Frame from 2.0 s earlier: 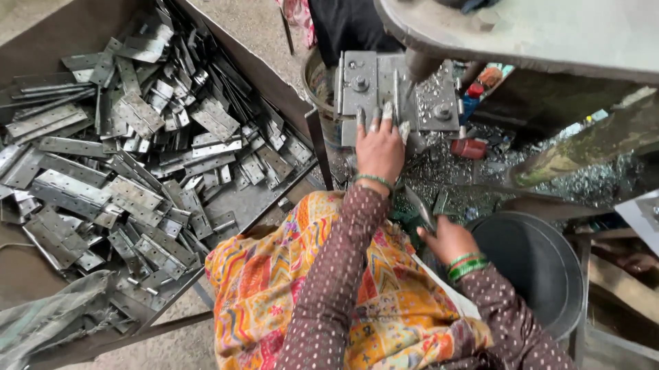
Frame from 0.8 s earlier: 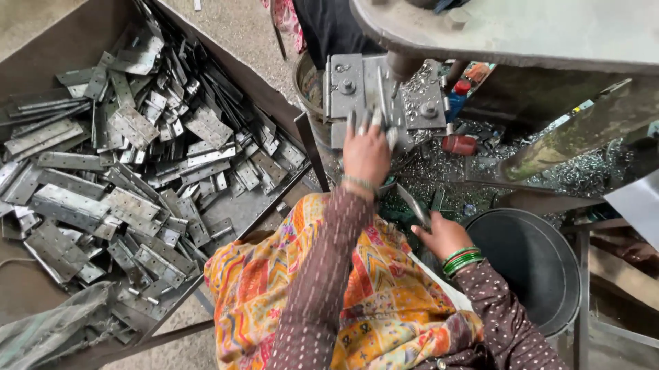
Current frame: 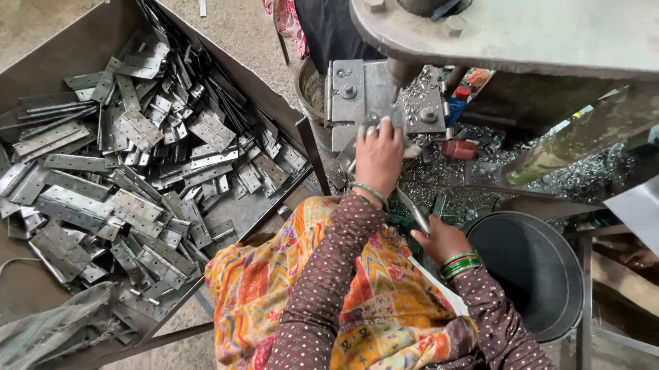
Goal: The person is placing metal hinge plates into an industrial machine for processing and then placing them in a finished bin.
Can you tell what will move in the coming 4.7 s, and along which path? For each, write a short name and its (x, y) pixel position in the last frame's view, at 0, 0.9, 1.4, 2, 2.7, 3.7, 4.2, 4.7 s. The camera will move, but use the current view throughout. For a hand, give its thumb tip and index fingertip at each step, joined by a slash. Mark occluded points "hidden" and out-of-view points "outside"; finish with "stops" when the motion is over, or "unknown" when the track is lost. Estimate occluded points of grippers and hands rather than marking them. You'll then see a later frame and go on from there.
steel hinge plate: (385, 145) (386, 117) (384, 105) (385, 86) (385, 77) stops
steel hinge plate: hidden hidden hidden hidden hidden (149, 271) (289, 152) (361, 144)
left hand: (393, 136)/(394, 126) (389, 146)/(382, 139) (385, 138)/(381, 128) (385, 124)/(383, 120) (380, 125)/(378, 124) (164, 276)/(142, 284) (299, 157)/(288, 146) (375, 175)/(377, 156)

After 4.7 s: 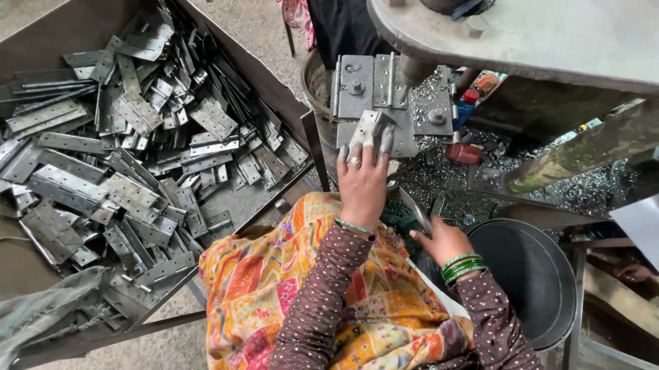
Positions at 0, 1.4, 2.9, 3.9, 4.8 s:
steel hinge plate: (371, 135) (395, 121) (395, 93) (396, 136) (375, 141)
left hand: (382, 166)/(386, 147) (397, 146)/(391, 136) (392, 138)/(390, 137) (399, 176)/(395, 165) (384, 162)/(362, 134)

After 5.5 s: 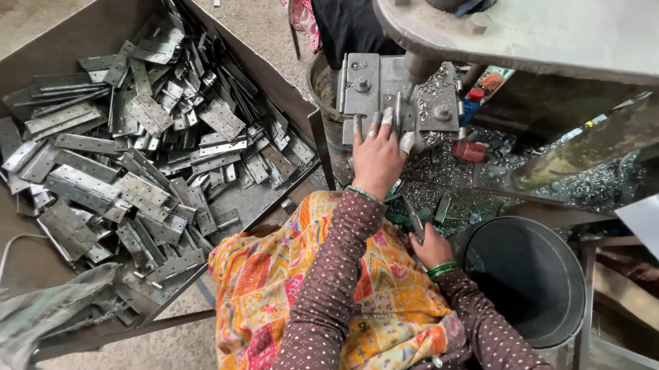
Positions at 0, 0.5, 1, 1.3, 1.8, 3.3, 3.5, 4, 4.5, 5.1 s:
steel hinge plate: (398, 118) (392, 103) (398, 91) (398, 93) (385, 77) (386, 86) (386, 86) (386, 86) (388, 75) (390, 62)
steel hinge plate: hidden hidden hidden hidden hidden (138, 261) (185, 207) (387, 135) (390, 126) (388, 111)
left hand: (402, 149)/(391, 142) (395, 138)/(389, 130) (396, 127)/(394, 124) (396, 141)/(394, 136) (383, 135)/(381, 133) (143, 265)/(131, 257) (198, 215)/(192, 206) (395, 172)/(393, 153) (395, 165)/(387, 153) (391, 149)/(387, 142)

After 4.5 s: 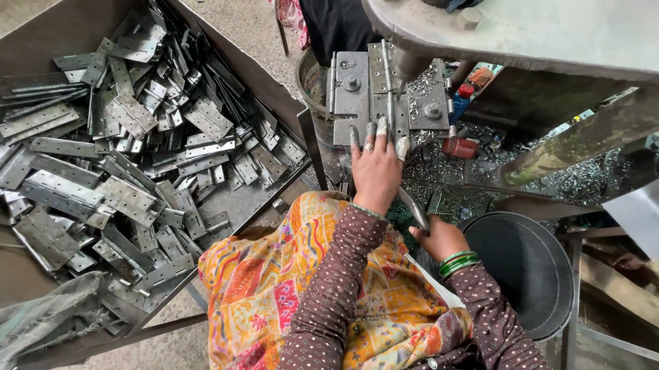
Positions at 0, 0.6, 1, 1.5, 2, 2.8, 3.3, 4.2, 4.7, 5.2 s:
steel hinge plate: (390, 118) (389, 103) (385, 107) (385, 105) (389, 104) (386, 78) (386, 77) (369, 123) (390, 116) (393, 105)
left hand: (395, 157)/(387, 146) (392, 141)/(387, 135) (388, 139)/(385, 133) (387, 139)/(384, 132) (390, 145)/(385, 139) (383, 122)/(381, 119) (382, 123)/(381, 123) (386, 142)/(383, 118) (398, 145)/(387, 135) (390, 140)/(386, 130)

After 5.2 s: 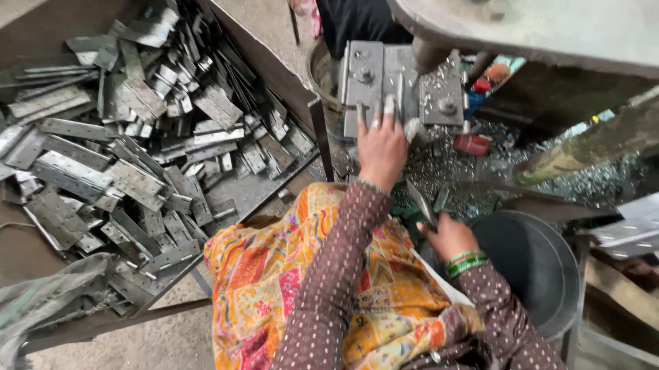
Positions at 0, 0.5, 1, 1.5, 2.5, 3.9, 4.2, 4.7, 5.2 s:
steel hinge plate: (401, 99) (398, 95) (400, 80) (393, 62) (387, 76) (396, 58) (398, 44) hidden hidden
steel hinge plate: hidden hidden hidden hidden (106, 256) (399, 114) (400, 95) (401, 89) (401, 83)
left hand: (398, 136)/(394, 125) (396, 134)/(393, 128) (398, 127)/(395, 123) (386, 129)/(384, 129) (120, 267)/(94, 267) (401, 155)/(394, 144) (398, 127)/(395, 122) (401, 135)/(398, 130) (394, 129)/(393, 128)
right hand: (419, 227)/(437, 226) (417, 228)/(433, 224) (416, 226)/(431, 223) (406, 228)/(420, 223) (421, 228)/(436, 231) (417, 235)/(430, 234) (417, 228)/(437, 226) (422, 231)/(441, 229) (420, 232)/(439, 232)

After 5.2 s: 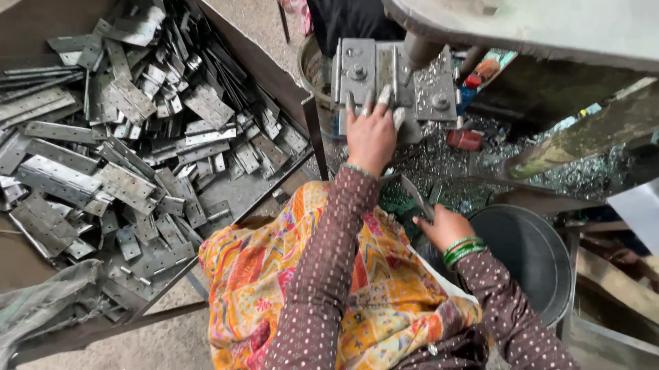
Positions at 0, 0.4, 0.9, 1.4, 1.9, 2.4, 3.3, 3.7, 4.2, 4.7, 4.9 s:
steel hinge plate: (394, 76) (389, 70) (395, 71) (397, 139) (398, 114) (396, 128) (391, 98) (389, 87) (392, 85) (374, 73) (350, 91)
bent metal machine lever: (417, 198) (412, 210) (411, 214) (415, 208) (415, 207) (416, 201) (410, 212) (416, 200) (413, 208) (406, 209) (405, 212)
left hand: (388, 123)/(387, 121) (386, 112)/(384, 111) (388, 113)/(386, 113) (394, 178)/(390, 160) (408, 129)/(406, 123) (393, 159)/(387, 143) (391, 133)/(386, 121) (389, 127)/(386, 121) (387, 129)/(385, 126) (370, 145)/(367, 141) (284, 186)/(277, 171)
right hand: (415, 225)/(434, 225) (413, 228)/(425, 224) (405, 227)/(418, 225) (412, 227)/(431, 226) (413, 227)/(431, 228) (412, 225)/(434, 225) (407, 229)/(424, 227) (413, 229)/(433, 224) (411, 229)/(425, 224) (399, 228)/(414, 225) (400, 233)/(418, 232)

